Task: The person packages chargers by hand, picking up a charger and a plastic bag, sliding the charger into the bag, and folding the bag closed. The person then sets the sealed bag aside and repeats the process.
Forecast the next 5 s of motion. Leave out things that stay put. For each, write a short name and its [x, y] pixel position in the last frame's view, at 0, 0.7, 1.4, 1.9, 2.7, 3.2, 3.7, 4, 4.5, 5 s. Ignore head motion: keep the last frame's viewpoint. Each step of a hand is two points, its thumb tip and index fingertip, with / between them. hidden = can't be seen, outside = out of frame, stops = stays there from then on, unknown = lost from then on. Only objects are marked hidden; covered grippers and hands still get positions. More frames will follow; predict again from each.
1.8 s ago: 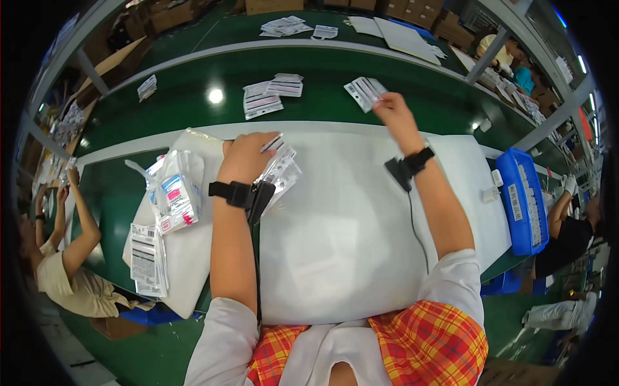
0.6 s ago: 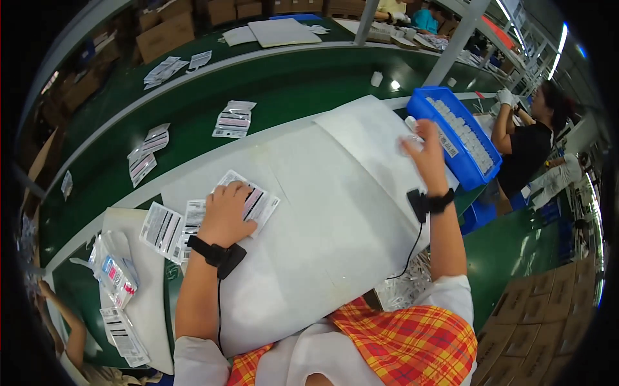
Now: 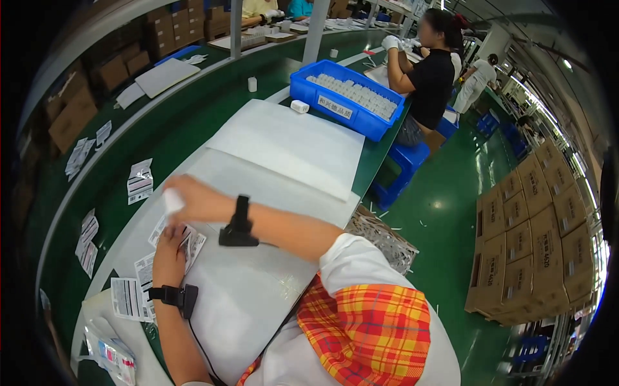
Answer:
printed plastic bag: [182, 241] [163, 231] [166, 231] [182, 235] [180, 232] [181, 231] [183, 230] [157, 187] [91, 204] [91, 204]
printed plastic bag: [147, 275] [147, 275] [147, 275] [147, 275] [147, 275] [147, 275] [147, 275] [160, 275] [171, 252] [171, 247]
white USB charger: [173, 201] [183, 239] [171, 252] hidden hidden hidden hidden hidden hidden hidden
left hand: [176, 250]/[179, 229] [176, 249]/[167, 227] [167, 230]/[170, 226] [182, 243]/[183, 233] [192, 252]/[189, 238] [191, 252]/[183, 240] [198, 257]/[178, 237] [162, 273]/[150, 247] [166, 244]/[158, 231] [171, 263]/[164, 239]
right hand: [174, 216]/[171, 182] [188, 245]/[183, 227] [181, 221]/[184, 223] [208, 218]/[200, 216] [344, 150]/[343, 147] [405, 182]/[413, 175] [199, 211]/[201, 198] [159, 167]/[160, 167] [179, 248]/[166, 241] [206, 270]/[185, 272]

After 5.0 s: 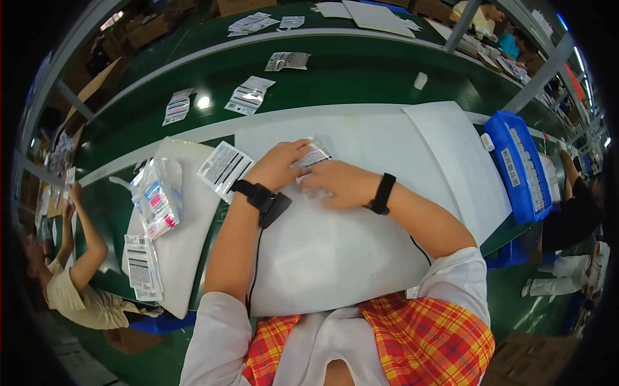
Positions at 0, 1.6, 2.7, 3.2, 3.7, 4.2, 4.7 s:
printed plastic bag: [314, 162] [312, 153] [342, 147] [348, 161] [345, 172] [348, 173] [351, 169]
white USB charger: [421, 81] [326, 169] [338, 159] hidden hidden hidden hidden
left hand: [298, 173]/[308, 149] [322, 175]/[325, 149] [323, 137]/[330, 138] [329, 185]/[342, 180] [328, 191]/[339, 180] [334, 188]/[340, 175] [339, 187]/[337, 178]
right hand: [329, 206]/[307, 191] [331, 180]/[336, 160] [359, 149]/[349, 152] [349, 197]/[338, 193] [395, 205]/[395, 202] [488, 279]/[499, 276] [366, 181]/[378, 153]

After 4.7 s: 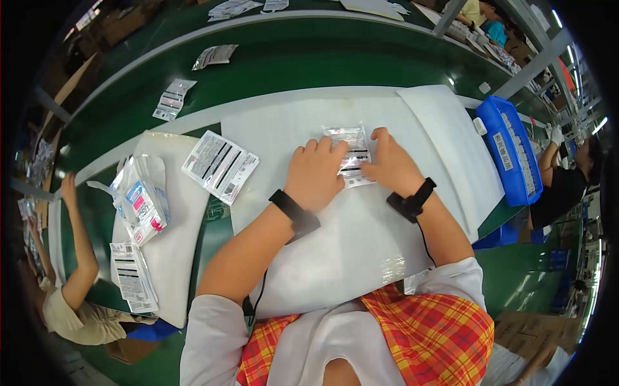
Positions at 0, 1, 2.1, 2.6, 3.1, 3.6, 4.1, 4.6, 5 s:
printed plastic bag: [348, 154] [304, 54] stops
printed plastic bag: [220, 166] [285, 142] [284, 157] [295, 153] [293, 151] [292, 142] [321, 121] [335, 129] [337, 148]
printed plastic bag: hidden [293, 184] [304, 180] [310, 173] [294, 163] [278, 153] stops
white USB charger: [480, 126] [480, 126] [480, 126] [470, 107] [314, 152] [318, 150] [323, 153] [328, 157] hidden
left hand: [337, 174]/[335, 164] [262, 132]/[263, 121] [277, 180]/[281, 147] [293, 164]/[292, 142] [300, 158]/[306, 137] [310, 160]/[302, 134] [304, 128]/[304, 108] [320, 127]/[322, 135] [318, 153]/[326, 150]
right hand: [364, 166]/[375, 138] [345, 131]/[340, 105] [452, 126]/[441, 109] [471, 114]/[473, 100] [318, 167]/[314, 132] [322, 159]/[324, 136] [344, 126]/[345, 110] [350, 133]/[343, 143] [368, 150]/[356, 144]

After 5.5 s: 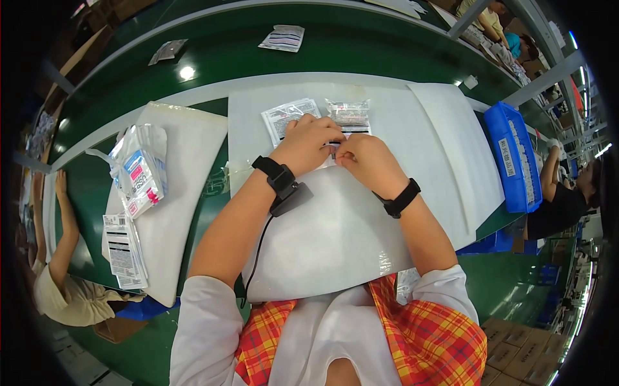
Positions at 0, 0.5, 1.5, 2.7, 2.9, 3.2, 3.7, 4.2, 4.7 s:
printed plastic bag: [348, 127] [341, 133] [363, 67] [279, 36] stops
left hand: [329, 149]/[341, 142] [329, 157]/[337, 145] [332, 129]/[321, 107] [135, 189]/[132, 170] [133, 188]/[134, 172] [135, 187]/[136, 172] [141, 190]/[139, 172] [142, 193]/[143, 175] [149, 197]/[146, 192]
right hand: [345, 159]/[341, 158] [499, 238]/[501, 238] [360, 70]/[358, 47] [298, 167]/[283, 151] [295, 167]/[283, 153] [295, 169]/[285, 157] [297, 168]/[284, 157] [297, 167]/[285, 157] [264, 183]/[248, 174]

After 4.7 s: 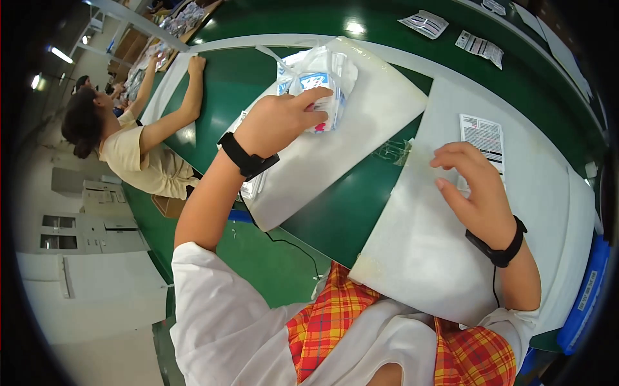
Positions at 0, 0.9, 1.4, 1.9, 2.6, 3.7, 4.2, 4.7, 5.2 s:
stack of printed plastic bags: hidden hidden hidden hidden hidden [337, 71] [400, 148] [420, 106] [479, 147]
left hand: [311, 121]/[310, 115] [308, 96]/[309, 91] [307, 95]/[309, 92] [304, 106]/[308, 93] [295, 84]/[296, 75] [286, 72]/[306, 61] [372, 134]/[396, 129] [418, 122]/[420, 95] [440, 124]/[434, 108]
right hand: [447, 183]/[440, 166] [320, 108]/[335, 118] [314, 101]/[329, 117] [313, 102]/[330, 115] [322, 109]/[338, 111] [484, 92]/[483, 67] [436, 179]/[419, 154] [497, 162]/[491, 136] [505, 152]/[503, 139]

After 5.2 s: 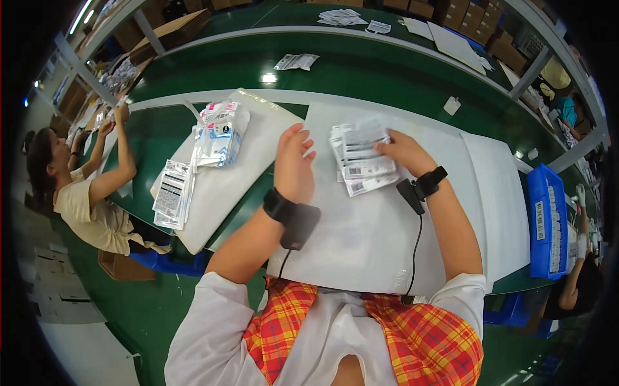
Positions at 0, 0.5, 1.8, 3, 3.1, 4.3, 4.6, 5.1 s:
printed plastic bag: hidden hidden [422, 177] [409, 163] [408, 160] [446, 171] [459, 161] [439, 178]
white USB charger: [452, 105] [452, 105] [452, 105] [456, 172] [453, 176] [450, 180] [455, 169] hidden
left hand: [305, 134]/[304, 126] [364, 201]/[372, 201] [408, 197]/[418, 171] [424, 189]/[432, 175] [423, 185]/[430, 170] [446, 165]/[443, 163] [440, 157]/[440, 159] [424, 192]/[434, 188]
right hand: [378, 140]/[377, 133] [357, 166]/[353, 154] [452, 225]/[443, 213] [433, 184]/[446, 165] [432, 189]/[444, 170] [461, 180]/[458, 174] [464, 176]/[457, 175] [438, 207]/[436, 201]

